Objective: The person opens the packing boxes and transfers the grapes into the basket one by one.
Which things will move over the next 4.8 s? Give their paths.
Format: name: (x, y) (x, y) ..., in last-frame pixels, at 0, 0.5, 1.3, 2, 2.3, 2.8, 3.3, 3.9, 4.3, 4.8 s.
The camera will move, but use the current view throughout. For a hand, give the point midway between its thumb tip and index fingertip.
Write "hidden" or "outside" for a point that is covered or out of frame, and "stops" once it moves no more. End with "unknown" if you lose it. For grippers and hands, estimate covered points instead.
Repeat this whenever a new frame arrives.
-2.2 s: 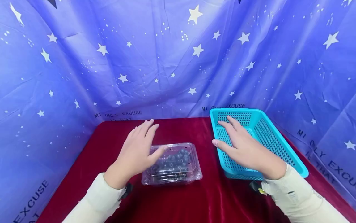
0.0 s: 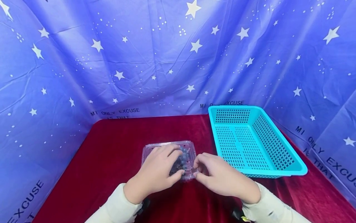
left hand: (187, 162) (190, 167) (193, 171) (191, 169) (190, 168) (188, 167) (187, 166) stops
right hand: (200, 172) (202, 175) (200, 172) (200, 171) (199, 169) (198, 168) (197, 166) (196, 169) stops

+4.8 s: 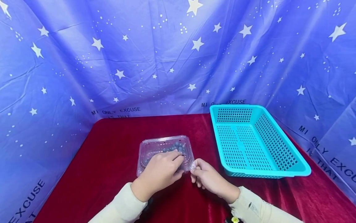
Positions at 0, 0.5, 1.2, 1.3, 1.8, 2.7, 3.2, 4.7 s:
left hand: (187, 166) (187, 165) (187, 164) (187, 164) (186, 163) (181, 163) (175, 165) (162, 166)
right hand: (196, 171) (196, 172) (197, 172) (196, 172) (197, 172) (200, 174) (202, 175) (203, 176)

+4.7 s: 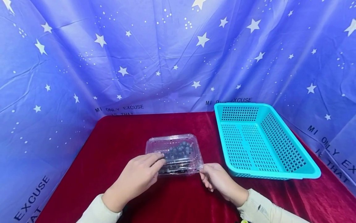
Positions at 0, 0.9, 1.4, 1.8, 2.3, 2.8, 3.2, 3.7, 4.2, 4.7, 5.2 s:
clear plastic clamshell box: (174, 155) (174, 155) (174, 155) (174, 156) (173, 156) (173, 156) (173, 156) (173, 155) (172, 153) (171, 149) (171, 147)
left hand: (165, 165) (162, 166) (163, 166) (163, 166) (161, 165) (161, 161) (160, 156) (160, 151) (160, 138) (154, 127) (148, 123)
right hand: (207, 176) (206, 176) (206, 177) (207, 177) (207, 177) (206, 175) (206, 176) (202, 170) (194, 164) (188, 165) (187, 169)

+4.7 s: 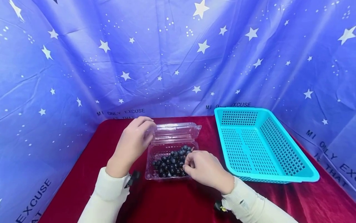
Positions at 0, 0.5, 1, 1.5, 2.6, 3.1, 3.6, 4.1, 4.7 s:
small bunch of dark grapes: (176, 169) (176, 169) (176, 169) (176, 169) (177, 168) (177, 168) (178, 166) (180, 164) (184, 158)
right hand: (190, 168) (189, 171) (188, 172) (190, 169) (190, 167) (190, 164) (191, 161) (193, 156) (197, 152)

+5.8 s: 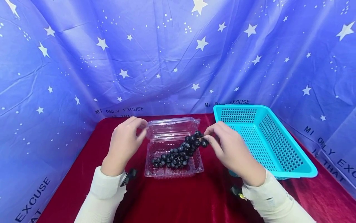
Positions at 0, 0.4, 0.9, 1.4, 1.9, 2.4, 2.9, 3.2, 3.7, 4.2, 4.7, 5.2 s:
small bunch of dark grapes: (195, 143) (202, 140) (214, 132) (223, 127) (231, 124) (236, 125) (238, 127) (240, 129) (240, 134) (242, 130) (243, 128) (244, 139)
right hand: (210, 137) (217, 133) (230, 126) (240, 120) (249, 116) (253, 117) (254, 118) (254, 120) (253, 125) (255, 122) (256, 119) (254, 130)

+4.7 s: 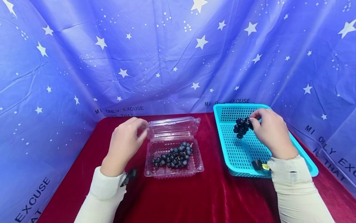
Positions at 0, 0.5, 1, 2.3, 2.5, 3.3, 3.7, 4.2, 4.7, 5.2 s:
small bunch of dark grapes: (243, 127) (244, 139) (241, 142) (238, 156) stops
right hand: (257, 118) (255, 129) (252, 136) (231, 137) (227, 138) (210, 139) (202, 142) (199, 149) stops

